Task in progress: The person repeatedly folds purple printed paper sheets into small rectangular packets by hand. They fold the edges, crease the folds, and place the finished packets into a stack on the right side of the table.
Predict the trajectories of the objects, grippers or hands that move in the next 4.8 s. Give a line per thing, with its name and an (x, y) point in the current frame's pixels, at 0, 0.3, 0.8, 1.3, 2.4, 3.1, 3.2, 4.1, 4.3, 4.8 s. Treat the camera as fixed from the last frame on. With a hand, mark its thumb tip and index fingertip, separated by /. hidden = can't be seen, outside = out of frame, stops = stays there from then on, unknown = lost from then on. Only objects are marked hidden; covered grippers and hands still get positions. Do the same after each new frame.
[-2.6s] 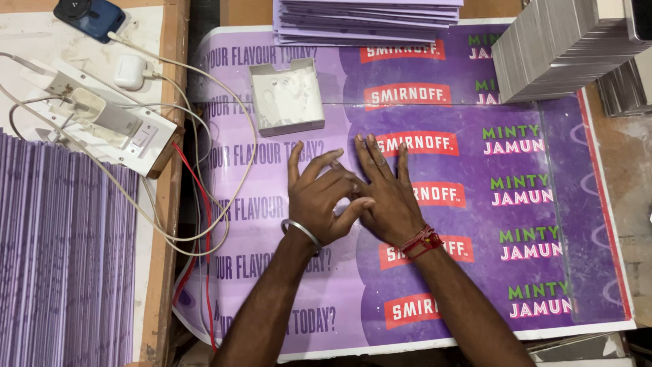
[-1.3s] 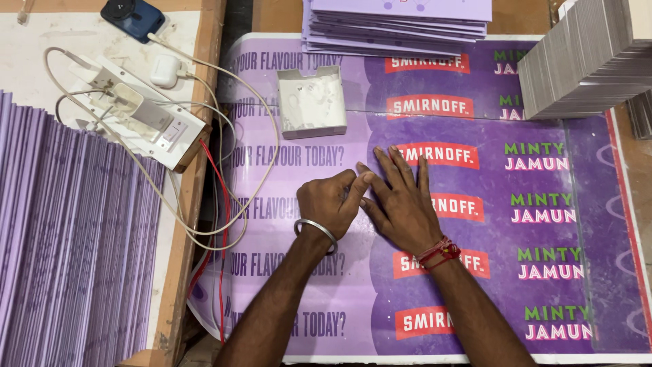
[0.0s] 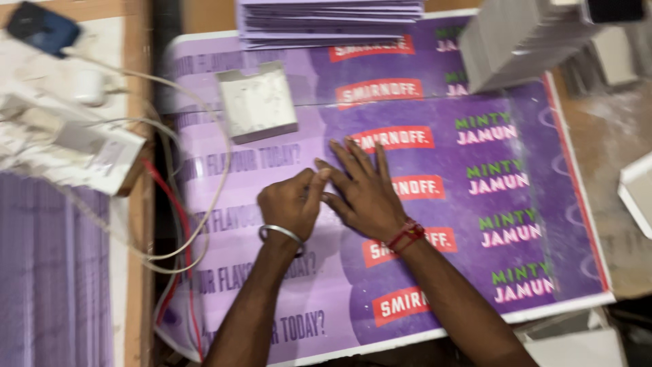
purple-backed white sheet with two adjacent grey panels: (640, 194) (640, 194) (640, 194) outside (463, 357) (394, 311) (391, 301) (400, 316) (403, 326) (413, 289)
left hand: (327, 170)/(316, 189) (327, 171)/(321, 189) (333, 167)/(316, 187) (330, 157)/(314, 177) (386, 272)/(367, 231) (331, 266)/(329, 234) (330, 258)/(328, 232) (384, 294)/(326, 249) (402, 317)/(359, 276) (372, 354)/(292, 311)
right hand: (323, 198)/(319, 160) (324, 198)/(325, 159) (489, 205)/(527, 174) (528, 260)/(598, 206) (385, 343)/(389, 324) (400, 266)/(398, 223) (399, 260)/(396, 220) (405, 266)/(397, 243) (396, 282)/(393, 237) (427, 259)/(423, 245)

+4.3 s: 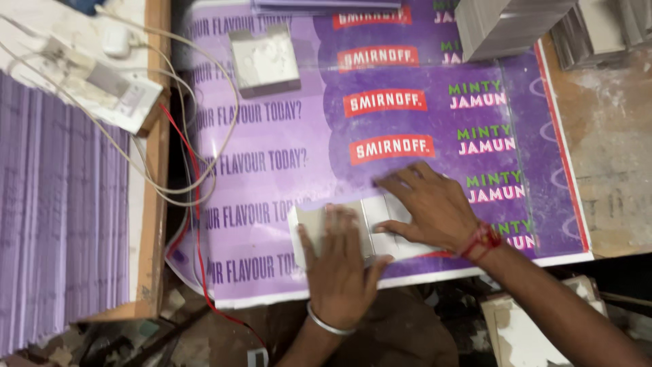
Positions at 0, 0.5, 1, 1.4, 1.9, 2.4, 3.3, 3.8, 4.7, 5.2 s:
purple-backed white sheet with two adjacent grey panels: (375, 226) (380, 188) (349, 215) (347, 201) (336, 204) (342, 207) (340, 208) (339, 211) (343, 220) (348, 236)
left hand: (388, 257)/(349, 220) (357, 283)/(287, 240) (312, 226)/(319, 201) (317, 192)/(318, 191) (354, 229)/(306, 199) (342, 271)/(308, 245) (312, 189)/(269, 131) (306, 190)/(274, 127) (312, 184)/(262, 140) (312, 183)/(308, 154)
right hand: (384, 229)/(381, 187) (410, 201)/(408, 191) (410, 184)/(431, 114) (386, 218)/(367, 172) (379, 218)/(363, 184) (387, 217)/(385, 171) (341, 169)/(344, 142) (350, 164)/(349, 131) (358, 169)/(360, 148) (357, 179)/(347, 141)

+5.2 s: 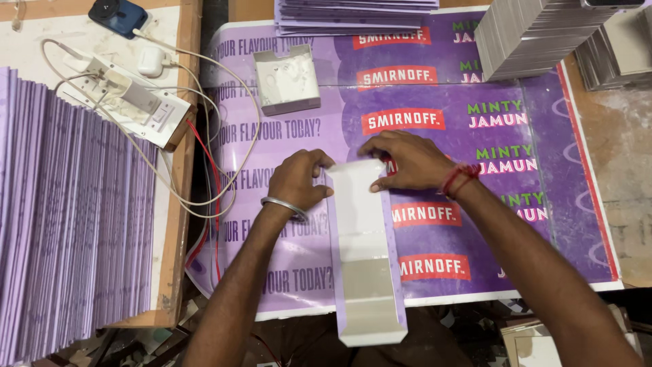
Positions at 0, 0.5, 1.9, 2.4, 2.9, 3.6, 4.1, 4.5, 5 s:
purple-backed white sheet with two adjacent grey panels: (365, 250) (362, 258) (372, 259) (371, 257) (370, 256) (370, 256) (370, 260) (370, 263) (374, 265)
left hand: (330, 195)/(327, 166) (331, 198)/(326, 178) (323, 192)/(311, 184) (320, 192)/(316, 188) (318, 189)/(314, 184) (327, 196)/(312, 160) (327, 197)/(323, 180) (327, 196)/(324, 194) (384, 238)/(337, 185)
right hand: (374, 193)/(365, 155) (371, 191)/(368, 176) (357, 203)/(361, 169) (353, 197)/(361, 164) (352, 196)/(360, 164) (357, 191)/(359, 161) (377, 196)/(371, 172) (387, 194)/(367, 183) (385, 189)/(370, 183)

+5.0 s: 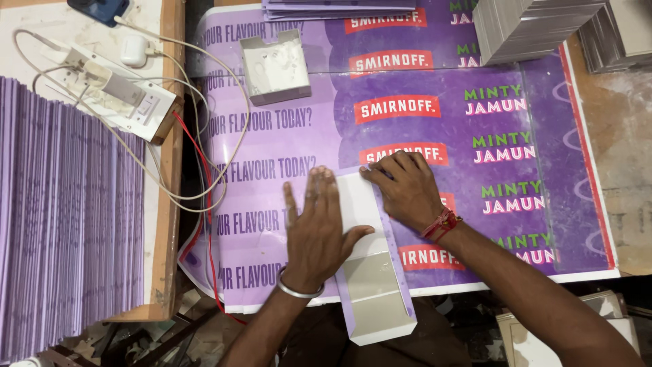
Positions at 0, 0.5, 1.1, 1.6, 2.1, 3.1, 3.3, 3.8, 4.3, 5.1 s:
purple-backed white sheet with two adjacent grey panels: (367, 255) (362, 253) (363, 251) (353, 199) (365, 206) (362, 203) (351, 254) (359, 259) stops
left hand: (377, 228)/(329, 175) (344, 284)/(308, 258) (311, 279)/(332, 243) (370, 242)/(361, 209) (345, 266)/(326, 208) (342, 204)/(335, 201) (323, 176)/(312, 166) (330, 207)/(329, 169) (330, 205)/(325, 154) (344, 200)/(324, 155)
right hand: (380, 178)/(364, 171) (371, 179)/(367, 157) (416, 232)/(427, 185) (393, 237)/(400, 201) (367, 312)/(365, 289) (348, 260)/(356, 200) (343, 292)/(339, 238) (384, 221)/(407, 182) (387, 217)/(410, 165) (385, 219)/(400, 166)

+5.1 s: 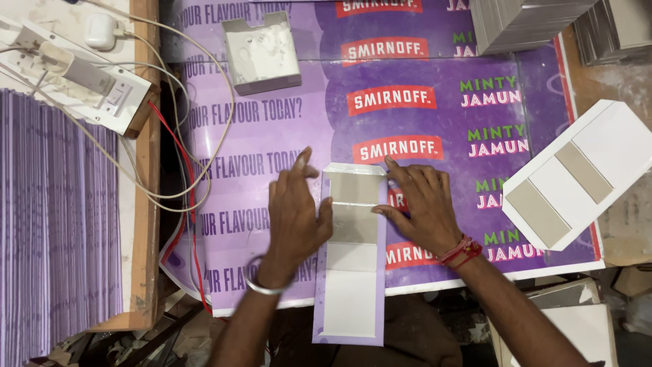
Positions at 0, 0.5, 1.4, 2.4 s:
left hand: (330, 193)/(307, 147) (340, 209)/(320, 178) (327, 189)/(320, 176) (323, 194)/(277, 153)
right hand: (373, 212)/(389, 156) (370, 213)/(398, 140) (351, 195)/(352, 175) (347, 204)/(354, 159)

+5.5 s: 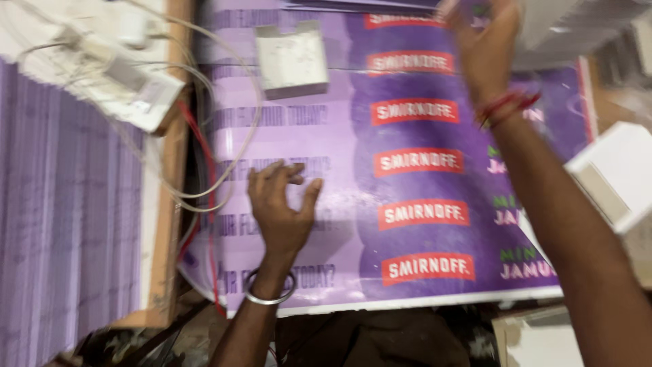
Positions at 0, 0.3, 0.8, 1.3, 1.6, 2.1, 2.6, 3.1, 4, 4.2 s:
purple-backed white sheet with two separated grey strips: (606, 189) (606, 189) (527, 270) (436, 301) (400, 282) (400, 252) (400, 251) (400, 255) (407, 252) (413, 221)
left hand: (319, 181)/(302, 168) (320, 179)/(307, 167) (330, 188)/(316, 175) (370, 280)/(354, 215) (334, 253)/(332, 192) (331, 238)/(327, 215) (329, 234)/(329, 207) (374, 259)/(317, 210) (353, 271)/(315, 249) (369, 282)/(325, 237)
right hand: (444, 6)/outside (472, 204)/(490, 178) (434, 338)/(471, 281) (379, 330)/(382, 306) (389, 282)/(405, 229) (414, 241)/(403, 201) (412, 231)/(405, 209) (416, 235)/(407, 216) (390, 238)/(393, 207) (426, 223)/(426, 198)

